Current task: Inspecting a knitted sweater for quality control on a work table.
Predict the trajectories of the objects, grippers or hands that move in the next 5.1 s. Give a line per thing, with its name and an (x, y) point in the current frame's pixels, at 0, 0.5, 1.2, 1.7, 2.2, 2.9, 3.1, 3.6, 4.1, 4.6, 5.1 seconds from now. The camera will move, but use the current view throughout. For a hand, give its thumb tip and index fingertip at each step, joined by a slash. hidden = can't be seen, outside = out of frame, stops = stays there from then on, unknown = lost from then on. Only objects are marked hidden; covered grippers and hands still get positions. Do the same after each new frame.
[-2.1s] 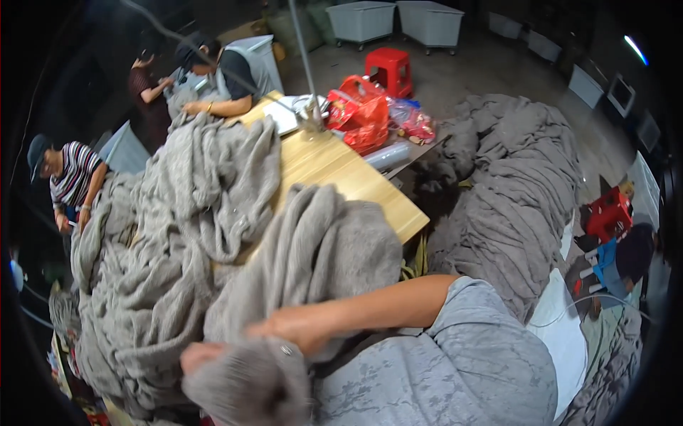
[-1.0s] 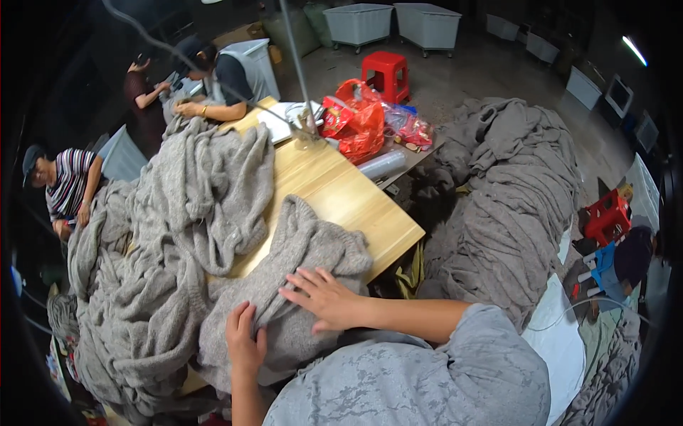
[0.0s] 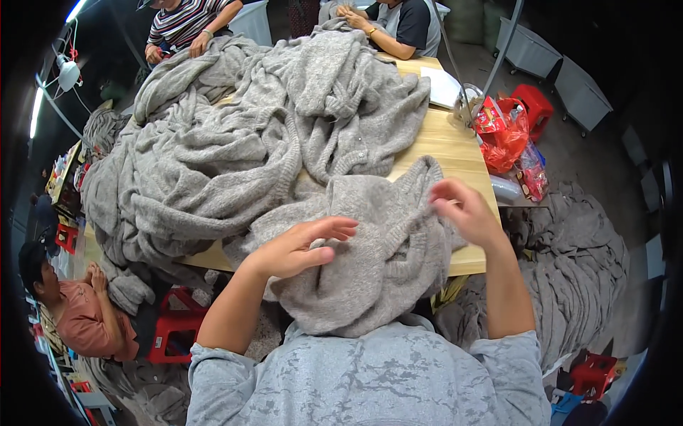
grey knitted sweater: (363, 250) (367, 241) (418, 156) (455, 255) (382, 205) (375, 221) (376, 229) (379, 242) (392, 238) (389, 233) (391, 232)
left hand: (338, 259)/(354, 224) (375, 271)/(383, 248) (361, 3)/outside outside (311, 188)/(320, 160) (275, 272)/(281, 253) (272, 251)/(277, 229) (188, 270)/(191, 266) (314, 238)/(316, 224) (327, 199)/(324, 185) (328, 226)/(333, 199)
right hand: (434, 208)/(431, 190) (442, 237)/(437, 189) (484, 13)/(468, 13) outside (358, 106)/(350, 101) (350, 288)/(349, 254) (324, 299)/(322, 261) (584, 253)/(581, 243) (461, 223)/(464, 200) (477, 126)/(478, 119) (467, 183)/(462, 175)

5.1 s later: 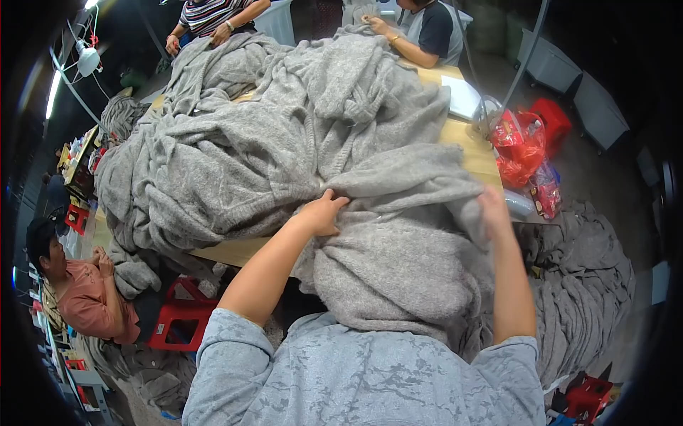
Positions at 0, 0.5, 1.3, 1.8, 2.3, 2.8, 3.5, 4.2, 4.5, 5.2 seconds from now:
left hand: (337, 229)/(344, 202) (328, 225)/(330, 210) (323, 241)/(316, 231) (324, 284)/(327, 283) (332, 280)/(329, 275) (332, 277)/(334, 280) (332, 257)/(334, 249) (325, 267)/(328, 257) stops
right hand: (479, 195)/(475, 186) (464, 199)/(467, 186) (458, 265)/(460, 246) (348, 286)/(351, 258) (332, 290)/(341, 272) (339, 283)/(345, 276) (342, 235)/(350, 228) (330, 252)/(345, 256) (334, 243)/(336, 248) (337, 255)/(341, 249)

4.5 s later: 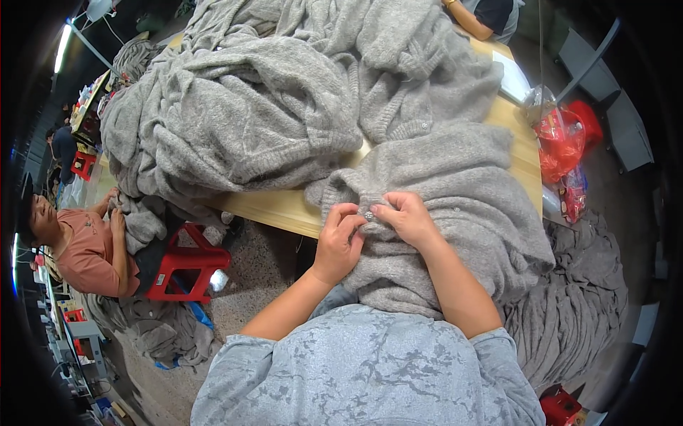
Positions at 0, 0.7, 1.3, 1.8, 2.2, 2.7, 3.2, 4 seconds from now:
left hand: (360, 234)/(363, 223) (358, 227)/(359, 222) (367, 224)/(361, 223) (365, 223)/(362, 223) (360, 218)/(355, 215) (348, 225)/(348, 200) (375, 222)/(384, 212) (379, 223)/(375, 226)
right hand: (372, 207)/(373, 213) (375, 221)/(380, 215) (376, 219)/(383, 215) (373, 210)/(381, 218) (370, 210)/(372, 219) (399, 217)/(406, 199) (407, 236)/(414, 227) (382, 238)/(392, 229)

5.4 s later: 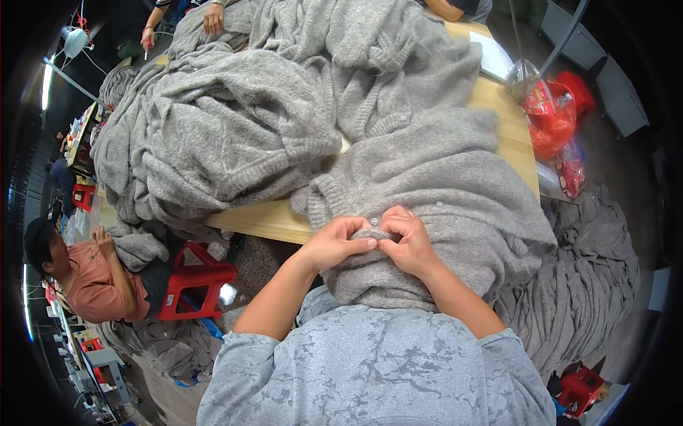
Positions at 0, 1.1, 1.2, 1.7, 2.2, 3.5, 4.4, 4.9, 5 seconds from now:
left hand: (374, 238)/(371, 242) (365, 234)/(369, 224) (365, 233)/(368, 223) (367, 229)/(369, 220) (367, 228)/(365, 217) (367, 227)/(364, 217) (366, 234)/(371, 226) (363, 230)/(367, 215) (363, 230)/(366, 215)
right hand: (378, 242)/(382, 236) (376, 206)/(378, 206) (376, 208)/(377, 209) (378, 208)/(378, 206) (379, 221)/(377, 212) (378, 221)/(380, 216) (371, 213)/(377, 220) (371, 218)/(378, 220) (371, 220)/(378, 220)

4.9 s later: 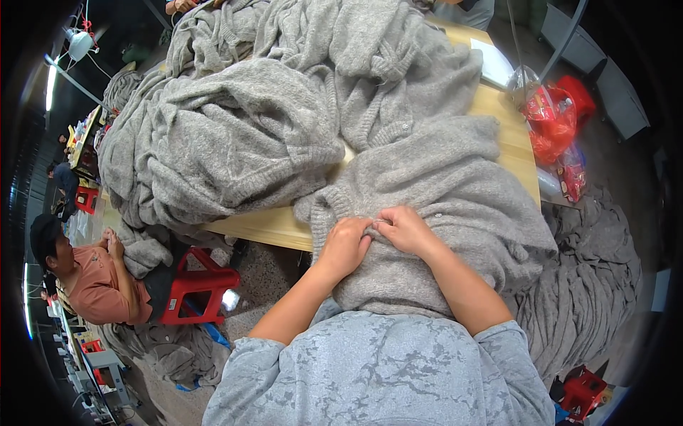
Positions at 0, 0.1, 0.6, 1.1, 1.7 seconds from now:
right hand: (374, 225)/(381, 228) (374, 227)/(380, 227) (377, 233)/(379, 229) (381, 235)/(379, 235) (390, 236)/(390, 228)

